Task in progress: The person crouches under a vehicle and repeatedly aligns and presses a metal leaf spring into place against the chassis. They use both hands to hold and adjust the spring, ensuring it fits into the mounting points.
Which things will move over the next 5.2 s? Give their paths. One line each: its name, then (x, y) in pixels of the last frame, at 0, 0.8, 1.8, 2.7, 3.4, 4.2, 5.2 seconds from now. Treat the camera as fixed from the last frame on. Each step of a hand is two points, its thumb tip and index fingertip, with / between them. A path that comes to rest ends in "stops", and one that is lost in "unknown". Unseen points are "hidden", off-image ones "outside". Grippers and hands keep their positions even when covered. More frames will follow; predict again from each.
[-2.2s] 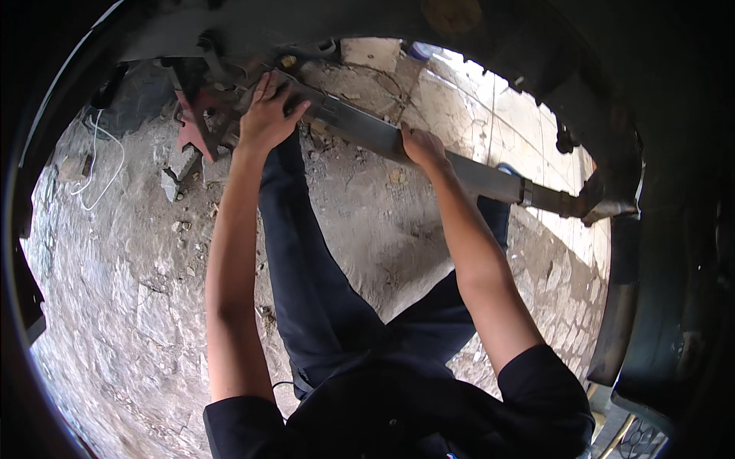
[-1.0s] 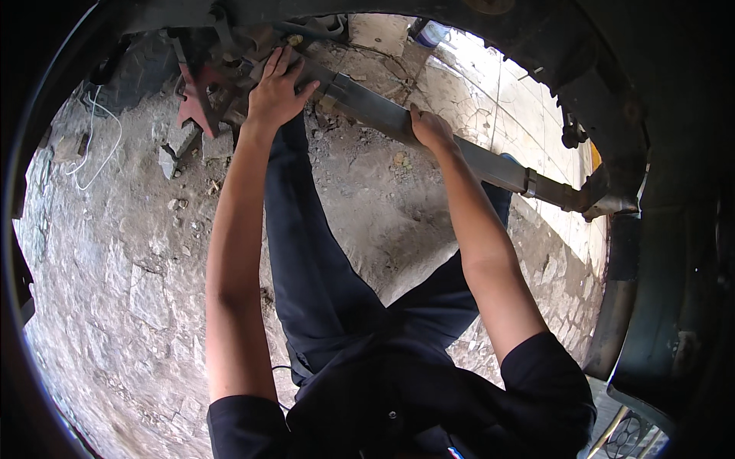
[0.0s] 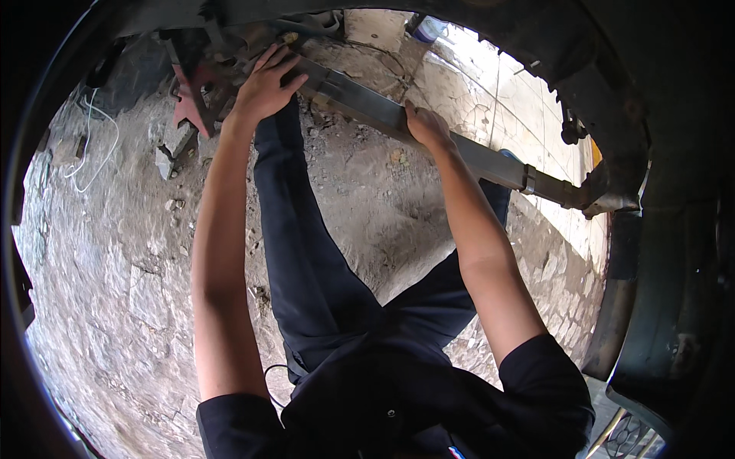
left hand: (299, 76)/(294, 54) (296, 74)/(291, 48) (301, 77)/(286, 49) (297, 85)/(283, 52) (295, 85)/(278, 51) (286, 80)/(276, 48) (288, 83)/(273, 50)

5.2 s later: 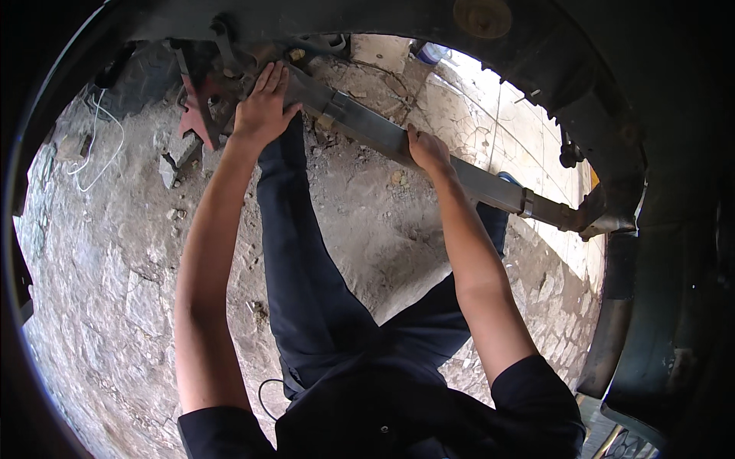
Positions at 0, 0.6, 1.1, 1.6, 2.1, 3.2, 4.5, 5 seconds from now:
left hand: (299, 102)/(286, 67) (274, 110)/(272, 80) (269, 105)/(268, 89) (293, 98)/(288, 74) (309, 92)/(294, 67) (311, 105)/(294, 76) unknown

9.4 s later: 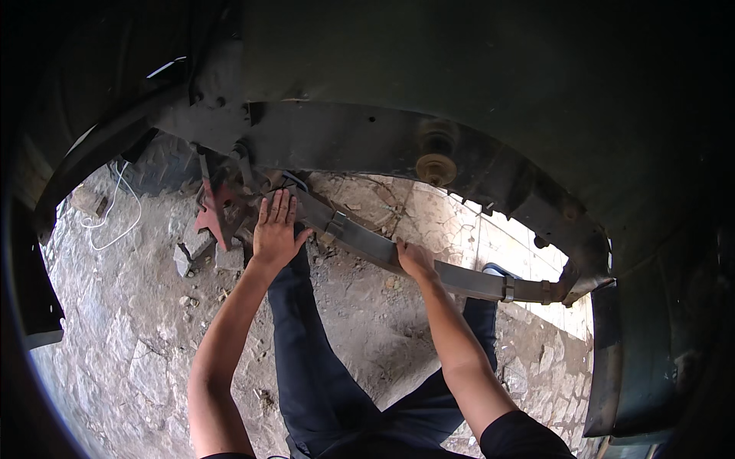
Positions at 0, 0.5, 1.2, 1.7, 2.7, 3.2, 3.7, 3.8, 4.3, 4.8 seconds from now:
left hand: (306, 226)/(289, 194) (313, 221)/(293, 191) (311, 214)/(291, 186) (312, 214)/(289, 184) (312, 210)/(296, 181) (310, 210)/(294, 182) (313, 214)/(296, 186) (313, 211)/(295, 184) (304, 208)/(291, 183) (305, 210)/(290, 184)

